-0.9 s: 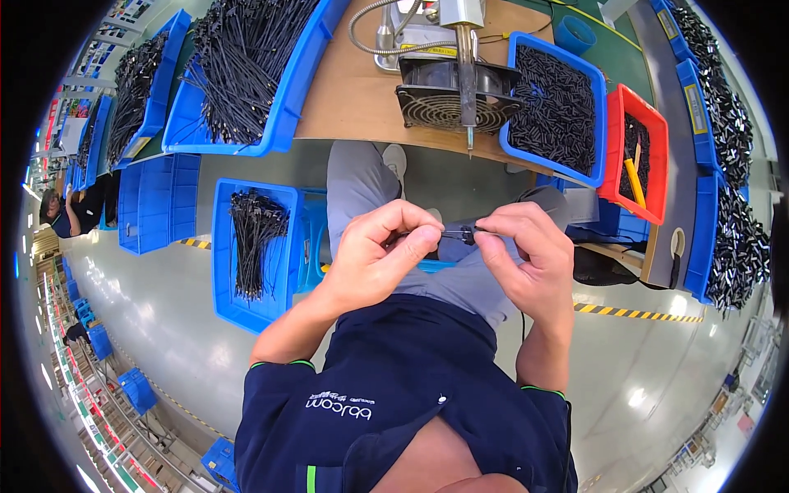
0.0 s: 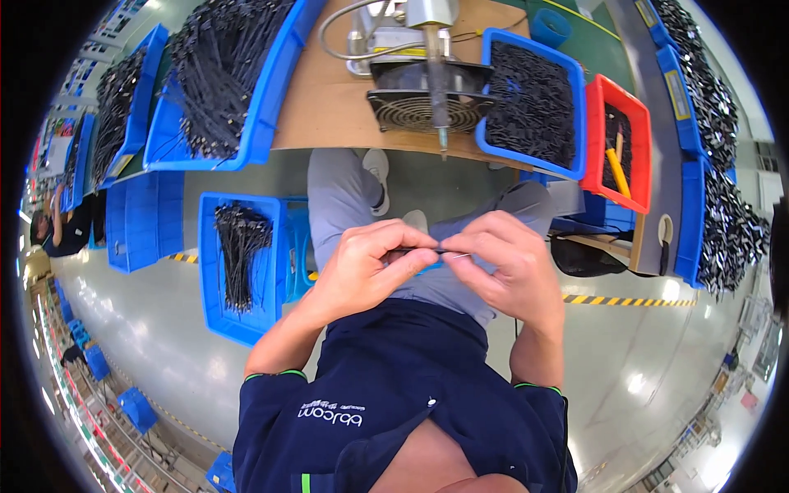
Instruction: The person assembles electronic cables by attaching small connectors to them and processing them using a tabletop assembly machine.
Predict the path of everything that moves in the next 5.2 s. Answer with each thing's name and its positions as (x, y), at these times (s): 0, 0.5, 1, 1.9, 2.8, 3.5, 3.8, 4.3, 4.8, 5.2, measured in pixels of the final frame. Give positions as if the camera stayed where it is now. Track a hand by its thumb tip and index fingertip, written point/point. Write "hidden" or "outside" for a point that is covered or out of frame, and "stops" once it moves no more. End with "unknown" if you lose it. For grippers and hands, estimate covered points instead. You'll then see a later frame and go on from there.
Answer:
black cable with connector: (425, 250) (440, 248) (451, 230) (451, 221) (453, 224) (436, 203) (435, 197) (435, 183) (431, 163) (431, 160)
thin silver solder wire: hidden hidden (498, 228) (489, 220) (489, 228) (454, 212) (453, 204) (450, 189) (446, 169) (445, 167)
left hand: (425, 257)/(422, 249) (426, 254)/(422, 254) (423, 227)/(429, 233) (447, 234)/(440, 224) (449, 229)/(444, 227) (432, 214)/(425, 207) (429, 205)/(422, 199) (428, 192)/(418, 185) (421, 172)/(415, 166) (421, 169)/(415, 163)
right hand: (451, 256)/(450, 244) (582, 198)/(589, 194) (474, 252)/(485, 216) (468, 232)/(472, 219) (468, 236)/(474, 216) (451, 223)/(464, 221) (449, 211)/(461, 212) (446, 199)/(460, 201) (444, 180)/(457, 182) (443, 177)/(456, 179)

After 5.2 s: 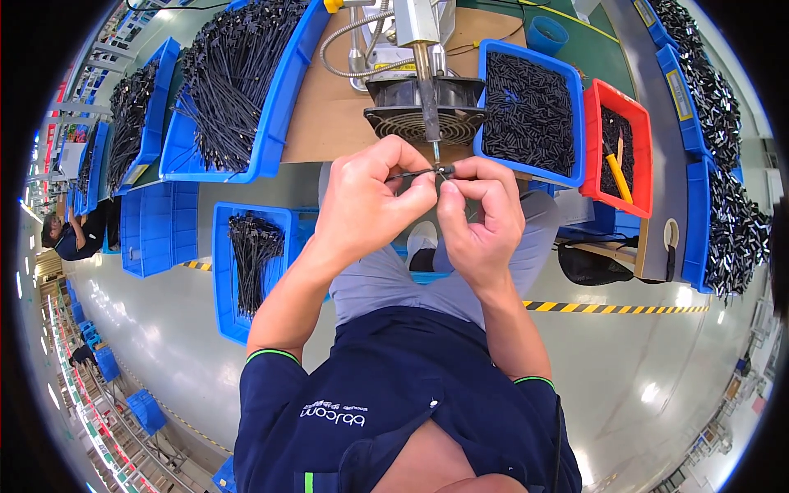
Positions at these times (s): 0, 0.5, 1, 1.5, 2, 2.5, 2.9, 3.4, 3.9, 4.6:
black cable with connector: (430, 171) (428, 171) (432, 183) (428, 208) (393, 234) hidden hidden hidden hidden hidden
thin silver solder wire: (444, 177) (442, 178) (445, 191) (461, 203) hidden hidden hidden hidden hidden hidden
left hand: (421, 180)/(415, 175) (423, 180)/(410, 174) (424, 192)/(413, 187) (422, 216)/(419, 213) (384, 243)/(379, 239) (304, 307)/(304, 301) (351, 325)/(354, 333) (357, 317)/(368, 307) (343, 335)/(351, 332) (338, 364)/(329, 342)
right hand: (443, 188)/(455, 189) (441, 187)/(453, 188) (443, 200)/(454, 201) (450, 223)/(451, 203) (422, 236)/(423, 231) (416, 227)/(417, 227) (415, 229)/(416, 232) (405, 233)/(406, 236) (412, 231)/(411, 235) (426, 238)/(425, 239)

